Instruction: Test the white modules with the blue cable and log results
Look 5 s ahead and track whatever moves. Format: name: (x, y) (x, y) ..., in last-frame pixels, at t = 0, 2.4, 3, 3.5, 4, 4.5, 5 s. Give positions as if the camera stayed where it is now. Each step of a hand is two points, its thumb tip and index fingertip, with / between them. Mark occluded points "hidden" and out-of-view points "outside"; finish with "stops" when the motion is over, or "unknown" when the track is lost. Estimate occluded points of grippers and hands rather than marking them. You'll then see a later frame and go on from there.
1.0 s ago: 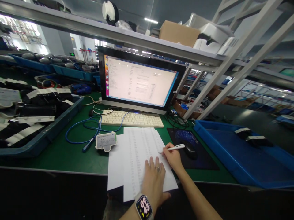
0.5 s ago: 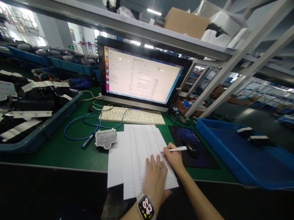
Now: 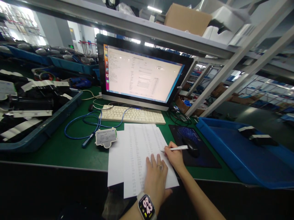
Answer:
left hand: (174, 191)/(164, 161) (164, 166)/(162, 161) (163, 167)/(163, 160) (168, 178)/(164, 159) (173, 189)/(165, 159) stops
right hand: (166, 148)/(169, 152) (166, 142)/(165, 141) (166, 143)/(166, 145) (167, 143)/(168, 147) (168, 148)/(170, 152) stops

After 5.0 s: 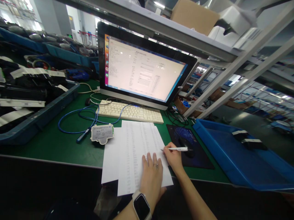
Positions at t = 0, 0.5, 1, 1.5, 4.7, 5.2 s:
white pen: (176, 149) (177, 148) (177, 148) (182, 147) hidden hidden
white module with black base: (254, 144) (254, 144) (254, 144) (254, 144) (271, 141) (269, 146)
right hand: (165, 149)/(166, 152) (166, 148)/(167, 152) (166, 149)/(167, 152) (170, 144)/(172, 149) (249, 142)/(273, 142) (251, 138)/(267, 144)

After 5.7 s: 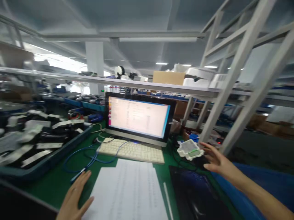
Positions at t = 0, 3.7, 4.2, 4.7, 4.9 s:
white module with black base: (190, 150) (96, 171) stops

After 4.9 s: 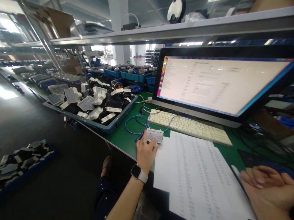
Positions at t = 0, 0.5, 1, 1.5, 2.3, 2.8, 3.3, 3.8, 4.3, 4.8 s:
blue cable with probe: (139, 137) (139, 137) (139, 137) (139, 137) (139, 137) (139, 137) (141, 132) (151, 125) (152, 126) (152, 129)
left hand: (156, 145)/(155, 138) (156, 145)/(155, 138) (156, 145)/(155, 138) (156, 145)/(155, 139) (155, 144)/(154, 135) (151, 144)/(145, 131) (137, 135)/(140, 134) (150, 131)/(150, 126) (150, 131)/(150, 127) (150, 135)/(151, 129)
right hand: (274, 176)/(263, 171) (278, 178)/(265, 171) (277, 177)/(264, 169) (279, 176)/(266, 170) (280, 177)/(266, 171) (280, 171)/(266, 170) (279, 174)/(267, 170) (275, 171)/(265, 169) (277, 169)/(263, 169) outside

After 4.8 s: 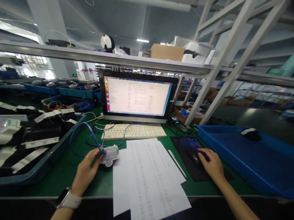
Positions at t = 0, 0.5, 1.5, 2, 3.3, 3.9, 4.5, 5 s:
white pen: (177, 163) (177, 163) (177, 163) (177, 163) (176, 156) (184, 156) (185, 163) (181, 163)
blue cable with probe: (101, 150) (100, 151) (100, 151) (100, 152) (90, 166) stops
left hand: (102, 158)/(103, 150) (101, 158)/(103, 150) (101, 158)/(104, 151) (101, 158)/(104, 150) (104, 174)/(102, 162) outside/(172, 187) (175, 205)/(172, 184) (177, 201)/(173, 185)
right hand: (200, 154)/(199, 152) (191, 158)/(189, 150) (191, 158)/(189, 150) (191, 158)/(189, 150) (174, 158)/(171, 147) (182, 150)/(183, 145) (170, 160)/(175, 163) (171, 163)/(177, 168)

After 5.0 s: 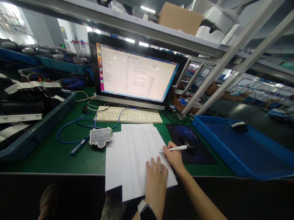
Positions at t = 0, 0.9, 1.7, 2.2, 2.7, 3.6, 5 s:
white pen: (176, 149) (176, 148) (177, 148) (186, 150) (186, 150) (185, 150) (175, 143)
printed log sheet: (144, 160) (144, 159) (144, 160) (137, 152) (146, 142) (139, 150) (138, 148)
left hand: (165, 179)/(163, 165) (164, 178)/(163, 165) (164, 180)/(163, 165) (144, 172)/(154, 163) (155, 168)/(161, 156) (164, 167)/(155, 155) (159, 154)/(154, 151)
right hand: (164, 147)/(169, 152) (165, 147)/(169, 152) (165, 147)/(170, 152) (176, 140)/(175, 143) unknown

